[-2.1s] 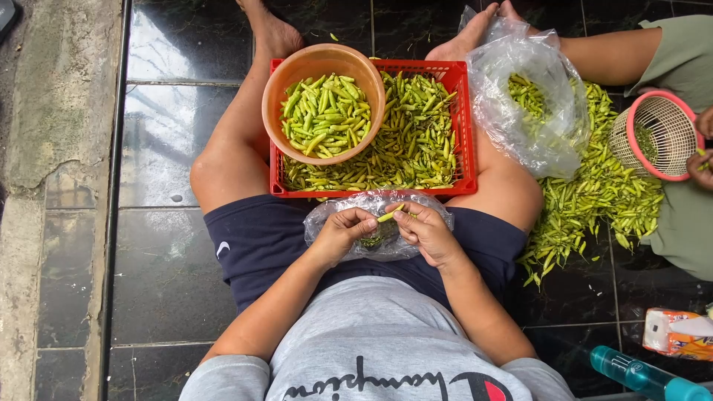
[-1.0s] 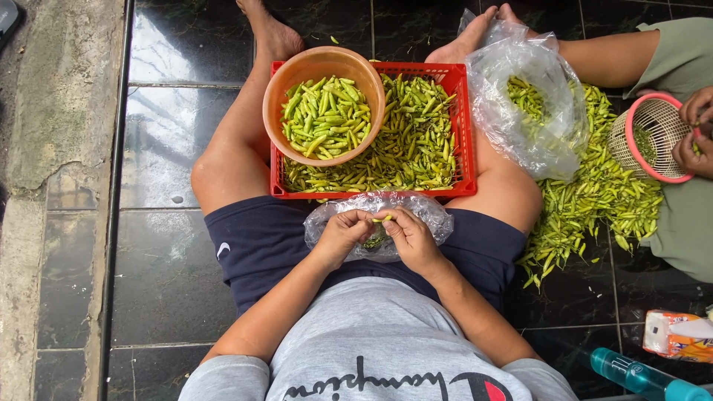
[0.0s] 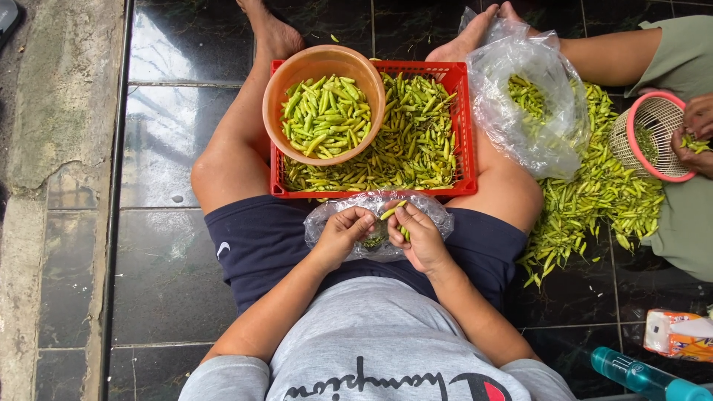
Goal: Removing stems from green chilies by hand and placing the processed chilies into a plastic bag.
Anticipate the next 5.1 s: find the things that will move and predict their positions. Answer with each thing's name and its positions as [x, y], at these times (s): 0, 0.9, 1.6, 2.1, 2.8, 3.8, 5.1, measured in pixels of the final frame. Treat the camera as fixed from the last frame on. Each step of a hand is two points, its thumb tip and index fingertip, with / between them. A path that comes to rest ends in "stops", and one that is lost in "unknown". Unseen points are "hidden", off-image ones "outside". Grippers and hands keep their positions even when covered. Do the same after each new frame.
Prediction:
left hand: [373, 217]/[374, 220] [362, 240]/[380, 232] [371, 239]/[378, 236] [372, 239]/[378, 235] [380, 227]/[391, 222] [379, 125]/[390, 134] [382, 136]/[403, 142]
right hand: [399, 207]/[386, 204] [403, 91]/[414, 78] [396, 168]/[404, 150] [391, 179]/[406, 155] [396, 173]/[409, 148] [399, 147]/[400, 138] [425, 175]/[417, 159]

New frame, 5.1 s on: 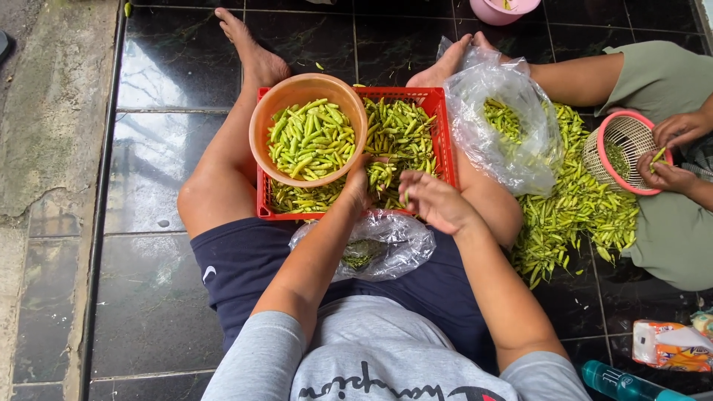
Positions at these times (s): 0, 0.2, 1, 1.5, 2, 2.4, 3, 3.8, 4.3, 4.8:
bunch of green chilies: [381, 175] [382, 178] [387, 174] [389, 176] [361, 234] [348, 244] [349, 247] [330, 243] [345, 241] [343, 240]
left hand: [369, 155]/[389, 160] [367, 158]/[387, 162] [384, 147]/[395, 156] [392, 164]/[397, 160] [366, 211]/[384, 202] [358, 229]/[360, 228] [362, 232]/[363, 232] [340, 218]/[339, 224] [359, 236]/[357, 238] [357, 236]/[355, 238]
right hand: [410, 191]/[402, 175] [399, 245]/[394, 236] [409, 176]/[407, 165] [414, 177]/[410, 173] [379, 221]/[380, 215] [378, 228]/[373, 226] [388, 230]/[381, 231] [375, 252]/[368, 251] [376, 247]/[373, 251] [364, 229]/[368, 235]

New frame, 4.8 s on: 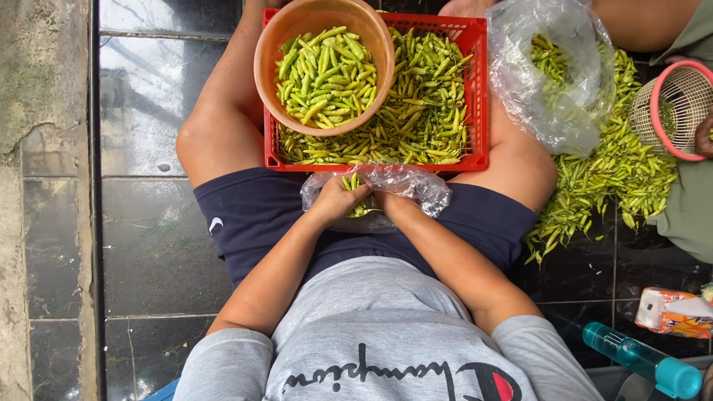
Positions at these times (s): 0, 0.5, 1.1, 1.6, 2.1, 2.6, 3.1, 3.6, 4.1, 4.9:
bunch of green chilies: [355, 195] [355, 202] [358, 205] [362, 210] [360, 208] [356, 203] [355, 199] [351, 202] [362, 205] [362, 208]
small handful of green chilies: hidden hidden hidden hidden [387, 196] [401, 213] [396, 214] [405, 211] [403, 193] [415, 202]
left hand: [371, 191]/[368, 193] [377, 200]/[375, 201] [380, 199]/[378, 202] [381, 205]/[382, 207] [380, 200]/[383, 202] [374, 185]/[376, 187] [364, 172]/[374, 175] [362, 173]/[372, 176] [380, 188]/[381, 194] [382, 202]/[382, 201]
right hand: [379, 184]/[381, 190] [378, 207]/[387, 202] [384, 189]/[383, 188] [388, 190]/[386, 192] [391, 186]/[386, 190] [396, 202]/[390, 195] [367, 225]/[376, 211] [387, 215]/[388, 206] [404, 196]/[398, 185] [402, 200]/[396, 192]

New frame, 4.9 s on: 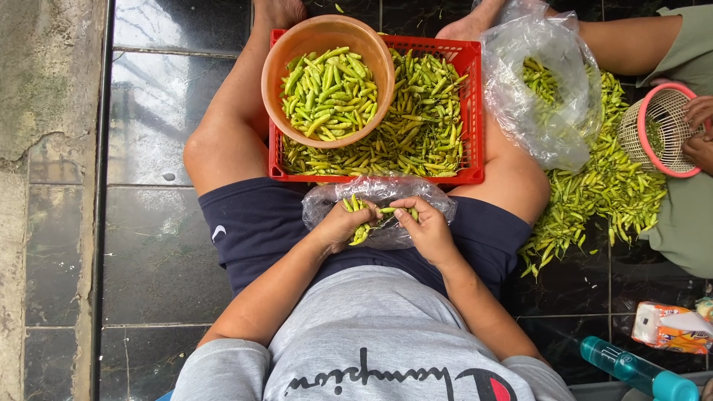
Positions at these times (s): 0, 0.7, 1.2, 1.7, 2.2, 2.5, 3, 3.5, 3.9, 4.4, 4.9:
small handful of green chilies: [410, 214] [413, 221] [417, 217] [413, 216] [403, 216] [416, 219] [391, 229] [396, 220] [407, 223] [407, 218] [399, 216]
right hand: [397, 212]/[391, 204] [394, 218]/[393, 210] [399, 213]/[397, 207] [398, 210]/[394, 207] [401, 208]/[395, 207] [419, 202]/[413, 204] [366, 234]/[373, 226] [396, 216]/[390, 208] [392, 226]/[393, 214] [390, 219]/[392, 211] [385, 216]/[384, 211]

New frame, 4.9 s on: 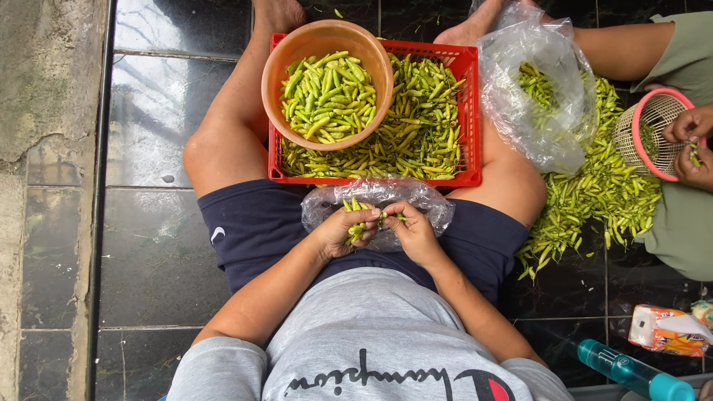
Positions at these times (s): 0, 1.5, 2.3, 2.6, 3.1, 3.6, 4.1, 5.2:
small handful of green chilies: [398, 217] [406, 212] [405, 211] [399, 215] [424, 206] [393, 219] [408, 214] [399, 216]
left hand: [378, 211]/[372, 217] [384, 224]/[383, 223] [380, 214]/[377, 214] [377, 213]/[374, 212] [383, 219]/[382, 212] [380, 234]/[381, 226] [383, 221]/[381, 212] [378, 208]/[372, 215]
right hand: [383, 217]/[382, 212] [396, 206]/[394, 201] [396, 208]/[395, 205] [398, 204]/[395, 201] [429, 191]/[426, 190] [373, 225]/[371, 218] [393, 218]/[389, 212] [383, 216]/[386, 216]

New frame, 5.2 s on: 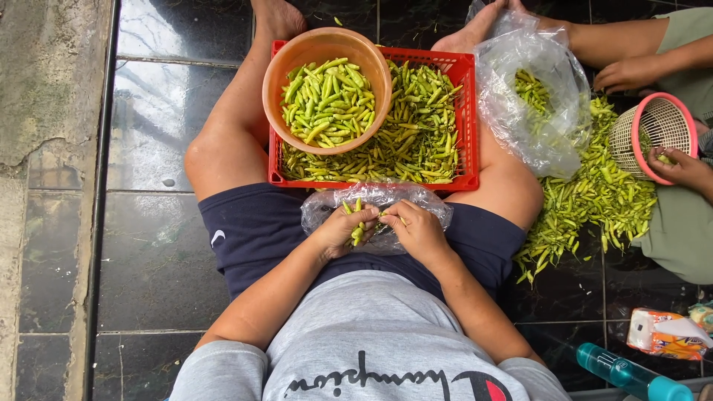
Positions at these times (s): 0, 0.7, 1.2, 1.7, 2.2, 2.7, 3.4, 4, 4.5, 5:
right hand: [383, 218]/[385, 218] [402, 211]/[397, 211] [374, 214]/[373, 216] [394, 208]/[392, 202] [395, 208]/[392, 205] [395, 213]/[392, 209] [400, 204]/[396, 215] [387, 206]/[383, 199] [390, 208]/[387, 203] [391, 206]/[393, 206]

